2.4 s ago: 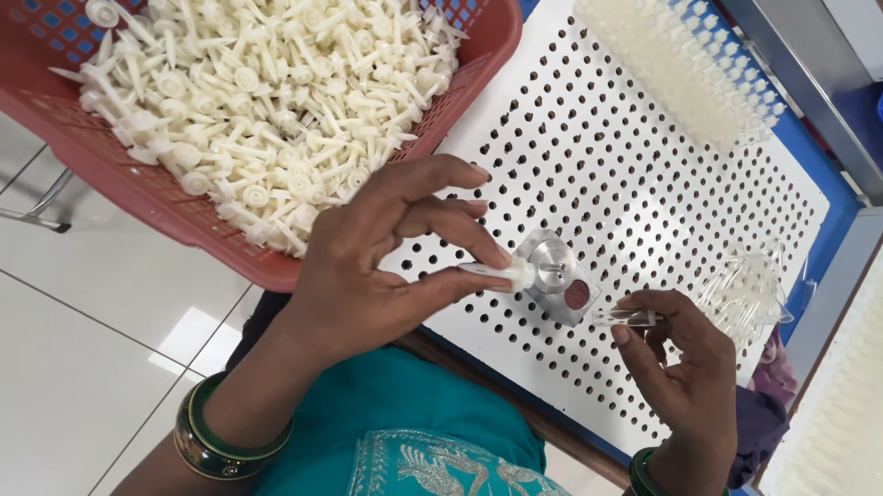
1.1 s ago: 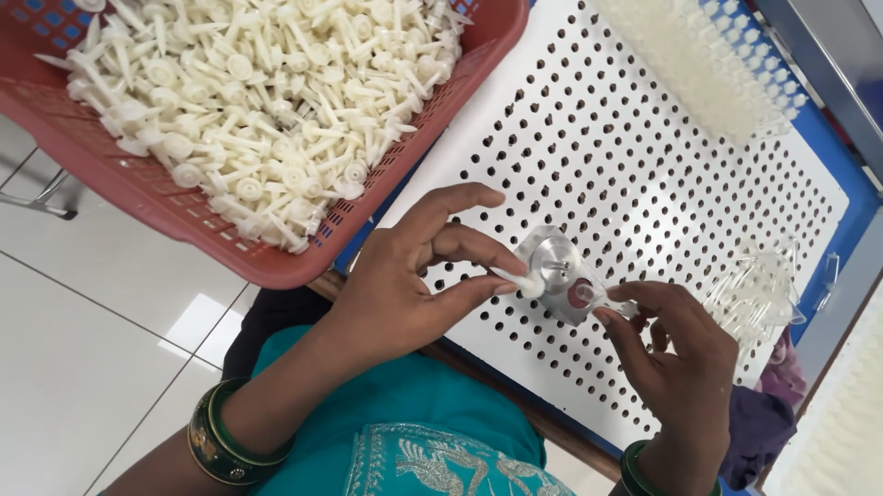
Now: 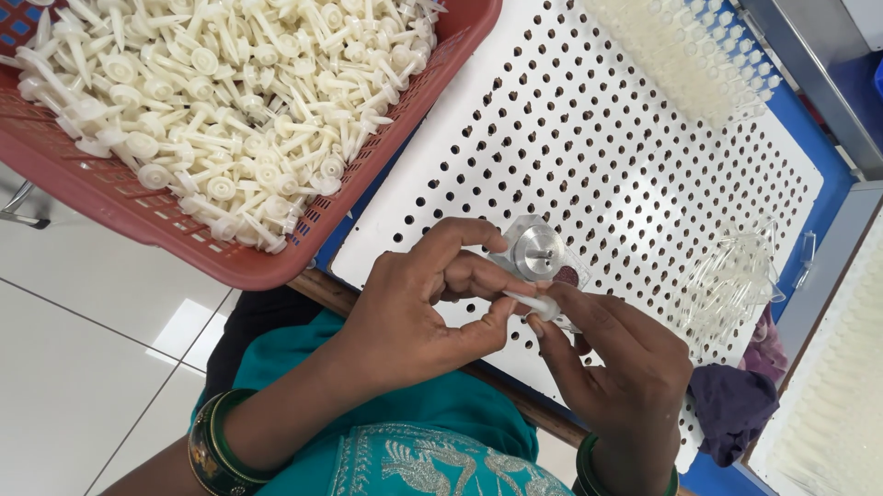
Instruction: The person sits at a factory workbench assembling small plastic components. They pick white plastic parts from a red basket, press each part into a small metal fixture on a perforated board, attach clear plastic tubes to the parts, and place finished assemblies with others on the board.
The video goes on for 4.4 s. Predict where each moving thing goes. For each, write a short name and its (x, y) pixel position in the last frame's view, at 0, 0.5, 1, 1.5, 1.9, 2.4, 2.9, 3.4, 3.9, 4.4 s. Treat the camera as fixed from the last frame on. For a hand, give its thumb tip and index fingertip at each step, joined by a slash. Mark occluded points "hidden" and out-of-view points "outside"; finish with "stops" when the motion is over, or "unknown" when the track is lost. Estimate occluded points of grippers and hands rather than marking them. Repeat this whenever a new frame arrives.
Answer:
white plastic spike: (534, 303) (539, 323) (266, 341) hidden hidden hidden hidden hidden hidden hidden
clear plastic tube: (563, 322) (533, 346) (529, 284) (582, 212) (625, 242) (623, 262) (609, 289) (597, 298) (600, 295) (584, 314)
white plastic spike: hidden hidden hidden hidden hidden hidden hidden (278, 91) (513, 279) (552, 309)
left hand: (509, 312)/(499, 248) (502, 314)/(506, 274) (246, 320)/(275, 305) (232, 147)/(234, 147) (155, 135)/(143, 128) (173, 82)/(123, 52) (289, 115)/(289, 95) (302, 88)/(274, 61) (506, 291)/(520, 210) (552, 325)/(551, 228)
right hand: (537, 316)/(553, 282) (542, 336)/(545, 309) (537, 287)/(533, 253) (585, 212)/(589, 184) (619, 248)/(626, 232) (622, 277)/(628, 246) (618, 299)/(617, 265) (585, 312)/(604, 293) (589, 308)/(612, 294) (596, 319)/(598, 299)

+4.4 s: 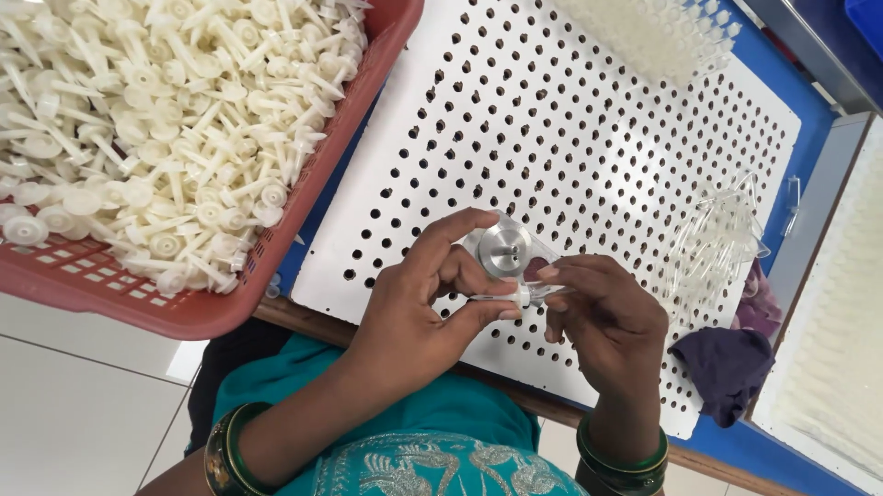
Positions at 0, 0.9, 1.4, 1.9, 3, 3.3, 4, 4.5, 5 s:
clear plastic tube: (548, 292) (746, 135) (740, 91) hidden hidden hidden hidden hidden hidden
white plastic spike: (508, 296) (710, 127) (765, 63) hidden hidden hidden hidden hidden hidden
white plastic spike: hidden hidden (238, 180) (258, 133) (483, 288) (533, 316) (690, 163) (755, 78) hidden
clear plastic tube: hidden hidden hidden (754, 217) (587, 297) (565, 309) (729, 180) (732, 106) hidden
left hand: (510, 311)/(495, 215) (236, 189)/(165, 122) (228, 205)/(221, 186) (284, 141)/(267, 127) (480, 295)/(468, 213) (528, 323)/(523, 236) (340, 200)/(293, 160) (248, 212)/(231, 172) (257, 167)/(245, 145)
right hand: (560, 295)/(559, 275) (731, 138)/(752, 124) (714, 110)/(767, 59) (773, 219)/(767, 213) (596, 309)/(599, 288) (592, 310)/(576, 291) (723, 189)/(723, 161) (736, 122)/(742, 97) (727, 210)/(743, 195)

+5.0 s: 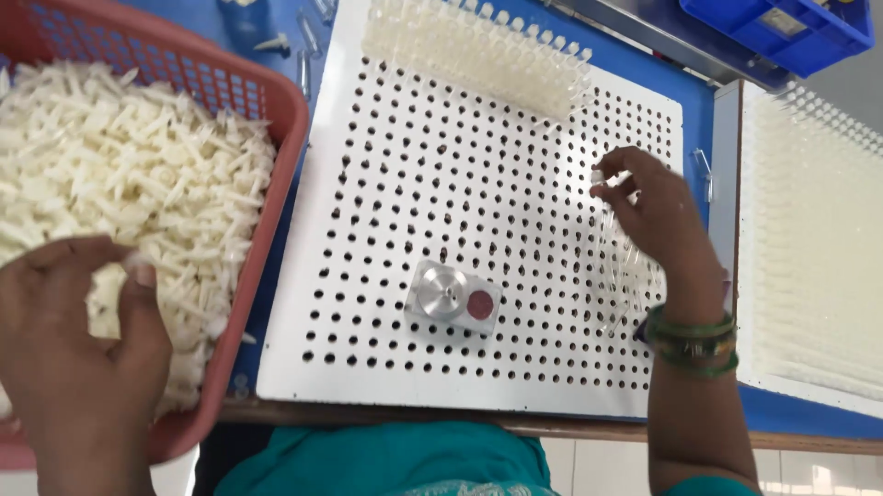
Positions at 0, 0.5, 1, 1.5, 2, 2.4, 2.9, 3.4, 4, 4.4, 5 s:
white plastic spike: (134, 262) (178, 287) (442, 335) (428, 318) hidden hidden hidden hidden hidden hidden hidden
clear plastic tube: (600, 180) (479, 295) (493, 309) (459, 308) (377, 42) hidden hidden hidden hidden hidden hidden
white plastic spike: hidden hidden hidden hidden hidden hidden (159, 278) (189, 309) (434, 324) (440, 316) (431, 316)
clear plastic tube: hidden hidden hidden hidden hidden hidden (517, 246) (473, 299) (475, 308) (473, 311) (464, 311)
left hand: (145, 281)/(128, 265) (186, 292)/(179, 274) (430, 343)/(416, 274) (434, 334)/(407, 283) (184, 282)/(158, 250) (197, 302)/(187, 277) (177, 292)/(158, 266) (216, 307)/(212, 281) (435, 333)/(417, 272) (427, 335)/(410, 281) (423, 335)/(402, 290)
right hand: (595, 191)/(604, 175) (477, 312)/(483, 282) (501, 314)/(497, 297) (475, 289)/(454, 299) (363, 41)/(371, 12) (526, 130)/(562, 112) (542, 257)/(514, 237) (472, 316)/(479, 285) (492, 302)/(480, 293) (496, 285)/(472, 294) (479, 288)/(463, 296)

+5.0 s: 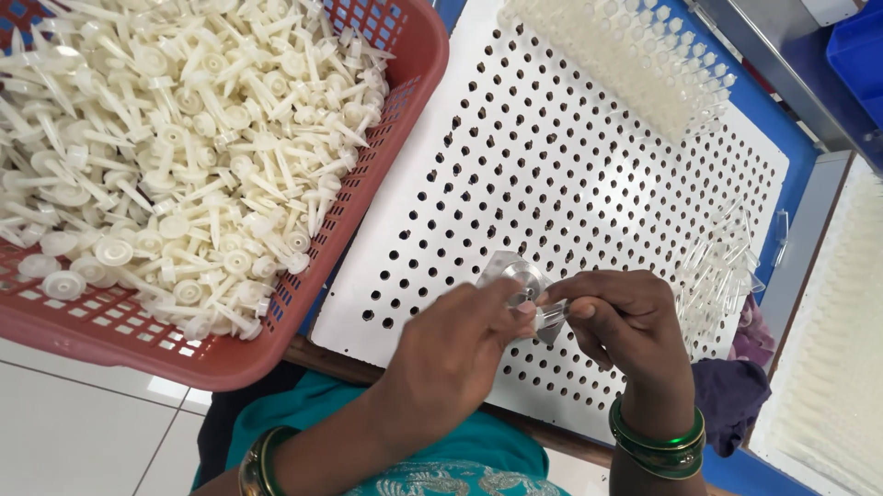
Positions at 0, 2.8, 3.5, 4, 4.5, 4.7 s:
white plastic spike: hidden hidden (296, 162) (328, 191) (511, 308) (552, 316)
clear plastic tube: hidden (833, 255) (612, 313) (582, 317) (602, 326) (600, 319)
right hand: (579, 299)/(553, 299) (810, 263)/(837, 259) (625, 325)/(623, 300) (584, 329)/(600, 309) (609, 343)/(623, 322) (609, 337)/(612, 313)

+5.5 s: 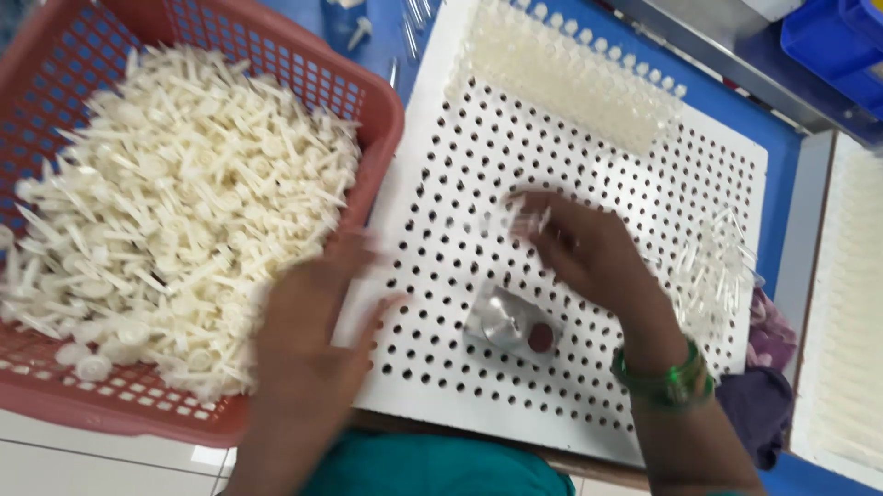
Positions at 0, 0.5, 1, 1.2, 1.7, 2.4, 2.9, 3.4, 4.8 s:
white plastic spike: hidden hidden (256, 253) (301, 284) (394, 324) (524, 358) hidden hidden hidden
clear plastic tube: hidden hidden (625, 268) (567, 340) (555, 333) (547, 352) (524, 73) hidden hidden
left hand: (400, 304)/(371, 246) (278, 286)/(280, 261) (263, 266)/(259, 244) (308, 293)/(306, 273) (405, 338)/(392, 287) (525, 375)/(525, 325) (244, 266)/(210, 234) (263, 280)/(258, 260) (375, 315)/(374, 273)
right hand: (522, 231)/(513, 211) (546, 154)/(565, 117) (627, 297)/(617, 266) (580, 350)/(572, 325) (549, 349)/(560, 319) (566, 351)/(546, 341) (505, 82)/(519, 59) (494, 80)/(501, 40) (562, 346)/(567, 326)

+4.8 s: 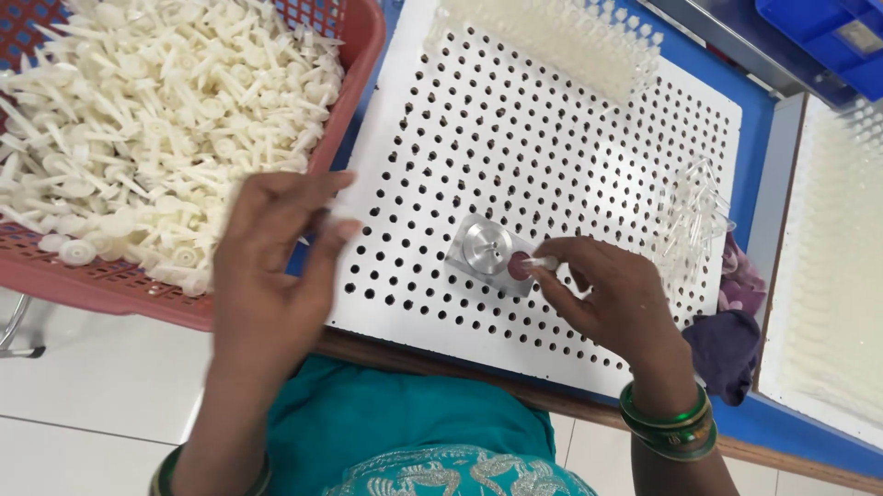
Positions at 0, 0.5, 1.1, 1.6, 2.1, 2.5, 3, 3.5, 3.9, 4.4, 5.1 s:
white plastic spike: (338, 209) (489, 279) (484, 113) hidden hidden hidden hidden hidden hidden hidden hidden
clear plastic tube: (538, 263) (522, 272) (514, 107) hidden hidden hidden hidden hidden hidden hidden hidden
white plastic spike: hidden hidden hidden hidden (262, 228) (243, 177) (348, 218) (503, 278) (489, 220) hidden hidden
clear plastic tube: hidden hidden hidden hidden (649, 283) (561, 282) (545, 269) (531, 279) (519, 212) hidden hidden
left hand: (350, 227)/(348, 185) (485, 285)/(475, 216) (358, 215)/(312, 149) (250, 223)/(240, 202) (259, 235)/(248, 227) (248, 191)/(226, 183) (353, 234)/(345, 210) (502, 296)/(506, 278) (438, 258)/(416, 217) (237, 199)/(217, 176) (249, 202)/(241, 192)
right hand: (538, 274)/(543, 255) (553, 263)/(529, 257) (521, 120)/(512, 107) (496, 71)/(523, 32) (644, 283)/(658, 278) (572, 296)/(570, 270) (547, 287)/(546, 266) (553, 277)/(538, 263) (526, 214)/(512, 212) (474, 59)/outside (676, 233)/(697, 233)

